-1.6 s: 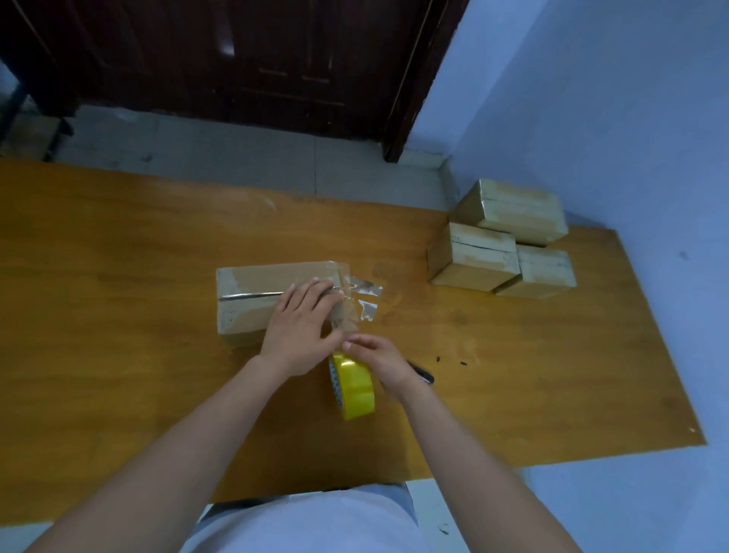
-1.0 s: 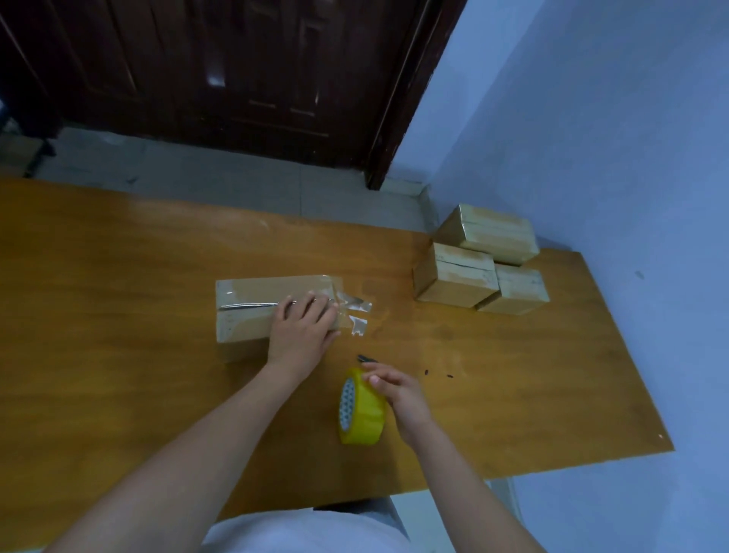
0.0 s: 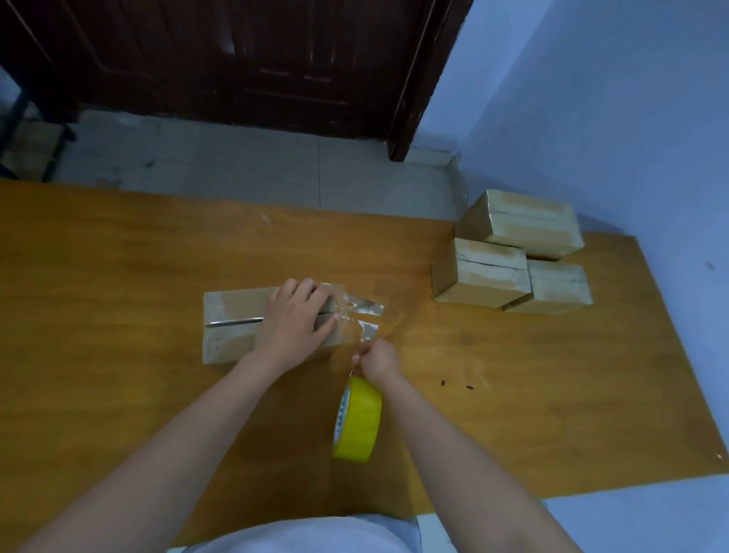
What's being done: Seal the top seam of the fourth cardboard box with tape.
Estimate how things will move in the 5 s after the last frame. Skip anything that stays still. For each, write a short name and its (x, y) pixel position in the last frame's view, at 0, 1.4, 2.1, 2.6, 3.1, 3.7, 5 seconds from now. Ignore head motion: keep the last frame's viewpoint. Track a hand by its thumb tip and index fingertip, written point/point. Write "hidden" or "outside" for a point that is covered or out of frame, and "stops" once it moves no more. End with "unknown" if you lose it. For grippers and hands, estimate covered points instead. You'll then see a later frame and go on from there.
yellow tape roll: (358, 420) (362, 395) stops
left hand: (338, 311)/(328, 300) (325, 312)/(322, 305) (340, 292)/(321, 270) (339, 305)/(318, 286) (339, 307)/(315, 290) (338, 302)/(312, 290) (339, 303)/(313, 281)
right hand: (356, 362)/(351, 368) (338, 315)/(334, 307) (355, 294)/(345, 288) (340, 294)/(328, 265) (337, 287)/(339, 292) (349, 348)/(344, 329) (340, 345)/(354, 336)

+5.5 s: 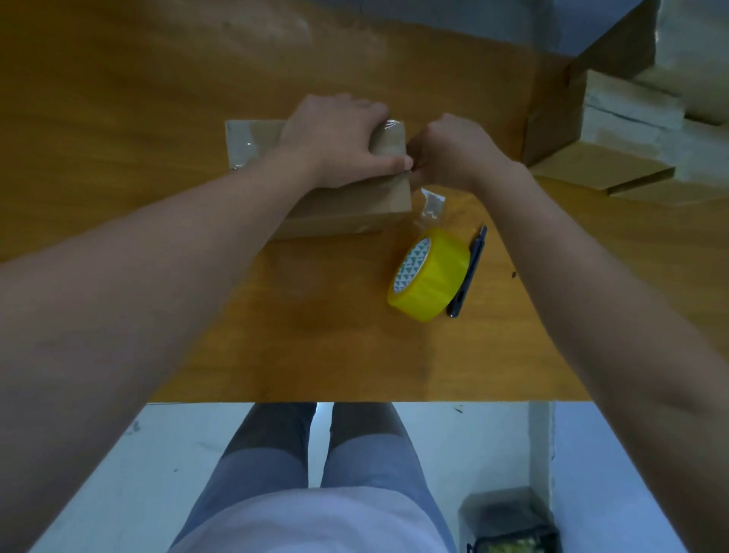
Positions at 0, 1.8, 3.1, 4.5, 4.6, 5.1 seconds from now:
long cardboard box: (322, 182) (322, 210) (327, 228) stops
yellow tape roll: (428, 275) (430, 281) (540, 276) (639, 177) (657, 198) (507, 353)
left hand: (412, 153)/(377, 121) (368, 265)/(374, 169) (541, 61)/(526, 163) outside outside (434, 96)/(441, 118)
right hand: (397, 177)/(409, 163) (453, 231)/(464, 250) (547, 171)/(573, 183) (593, 238)/(628, 123) (590, 267)/(599, 176) (468, 308)/(483, 330)

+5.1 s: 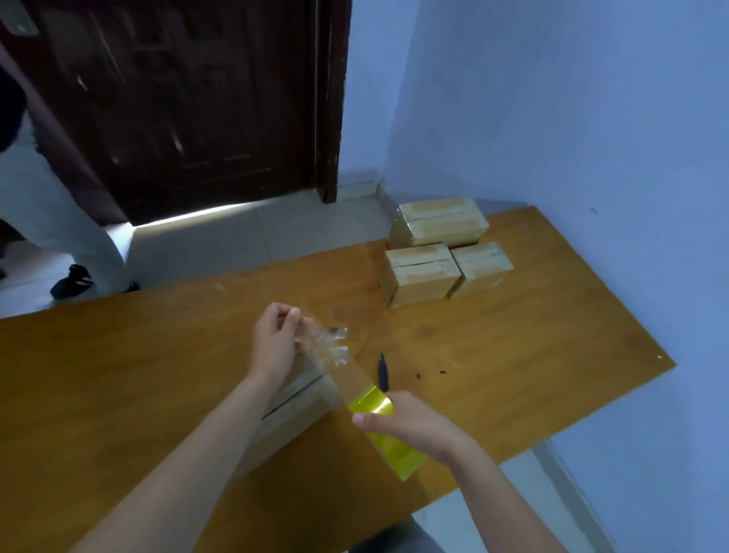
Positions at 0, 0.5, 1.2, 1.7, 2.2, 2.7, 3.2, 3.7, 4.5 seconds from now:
long cardboard box: (282, 408) (282, 408) (282, 408) (282, 408) (264, 403) (251, 396) (246, 390) stops
yellow tape roll: (390, 433) (363, 414) (350, 409) (345, 418) (348, 417) (342, 413) (349, 420) (349, 431) (348, 433)
black utility knife: (383, 374) (383, 374) (383, 374) (383, 374) (383, 374) (383, 374) (383, 374) (383, 374) (367, 357)
left hand: (293, 311)/(300, 320) (288, 311)/(292, 318) (274, 304)/(280, 312) (280, 313)/(284, 320) (278, 336)/(269, 347) (311, 355)/(300, 354) (314, 365)/(296, 355) (337, 379)/(289, 357) (345, 390)/(296, 341)
right hand: (345, 416)/(374, 426) (336, 381)/(362, 408) (327, 373)/(342, 395) (322, 379)/(335, 409) (327, 385)/(338, 406) (319, 384)/(319, 404) (334, 407)/(333, 416) (338, 385)/(336, 409) (373, 366)/(376, 359)

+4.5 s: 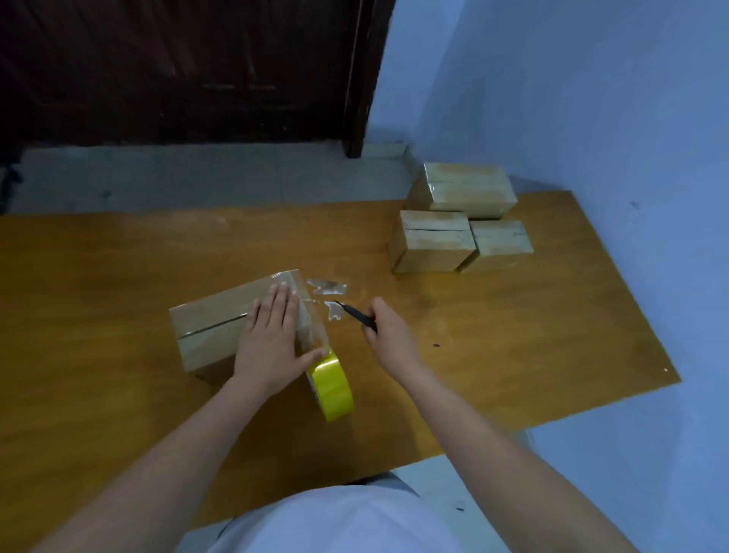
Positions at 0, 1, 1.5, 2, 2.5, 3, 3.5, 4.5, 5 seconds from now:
yellow tape roll: (330, 387) (330, 387) (330, 387) (326, 393) (345, 406) (369, 422) (364, 385) (359, 368) (359, 368)
black utility knife: (360, 316) (377, 338) (397, 372) stops
left hand: (332, 345)/(290, 287) (328, 348)/(291, 286) (333, 347)/(290, 286) (328, 353)/(291, 286) (311, 321)/(292, 282) (303, 337)/(286, 297) (304, 325)/(287, 296) stops
right hand: (366, 326)/(370, 319) (392, 338)/(378, 324) (344, 329)/(346, 330) (317, 348)/(309, 352) (334, 364)/(329, 369) (341, 366)/(350, 371) (333, 320)/(338, 329) (334, 300)/(340, 284) (299, 293)/(290, 286)

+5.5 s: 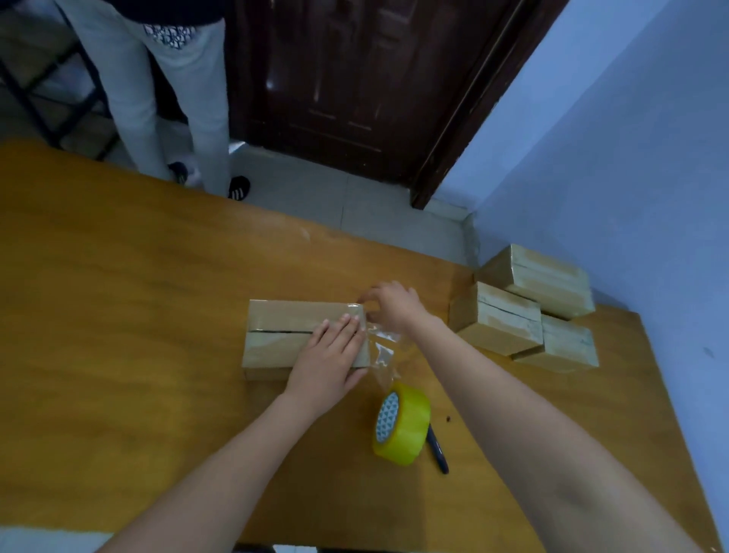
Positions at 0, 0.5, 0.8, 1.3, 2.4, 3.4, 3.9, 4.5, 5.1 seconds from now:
long cardboard box: (304, 337) (301, 341) (303, 344) (303, 345) (309, 336) (321, 321) (327, 319) (333, 313) (333, 313)
yellow tape roll: (401, 423) (401, 423) (401, 423) (401, 423) (401, 423) (401, 423) (401, 423) (401, 423) (401, 450)
left hand: (362, 366)/(352, 335) (364, 373)/(354, 333) (360, 380)/(356, 335) (365, 361)/(366, 317) (248, 290)/(241, 314) (282, 343)/(261, 305) (285, 334)/(265, 297) (335, 398)/(331, 386) (391, 392)/(384, 391)
right hand: (364, 313)/(357, 297) (380, 337)/(366, 333) (394, 353)/(385, 332) (370, 381)/(378, 377) (370, 295)/(356, 323) (373, 354)/(371, 326) (415, 371)/(413, 380) (383, 376)/(387, 367) (400, 396)/(402, 396)

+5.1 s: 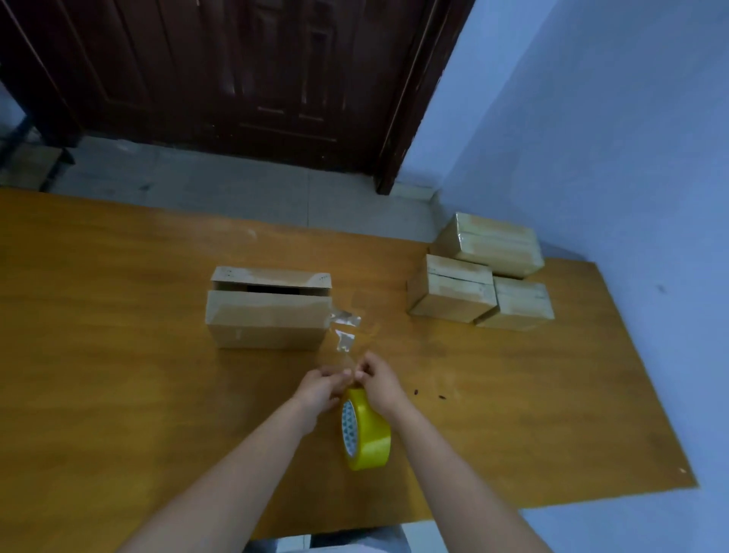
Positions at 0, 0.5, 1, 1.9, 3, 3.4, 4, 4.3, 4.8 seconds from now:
yellow tape roll: (366, 429) (364, 395) (386, 226) (383, 64) (382, 271) (384, 287) (359, 303) (352, 312) (349, 324)
left hand: (350, 374)/(345, 375) (367, 336)/(370, 354) (303, 169)/(314, 171) outside (210, 231)/(215, 235) (200, 266)/(206, 267) (188, 283)/(196, 287) (188, 285)/(197, 289) (192, 290)/(191, 288)
right hand: (360, 377)/(359, 377) (391, 366)/(402, 346) (389, 268)/(397, 232) (390, 71)/(385, 10) (406, 279)/(391, 233) (416, 297)/(385, 263) (387, 322)/(357, 291) (381, 341)/(352, 302) (373, 353)/(347, 309)

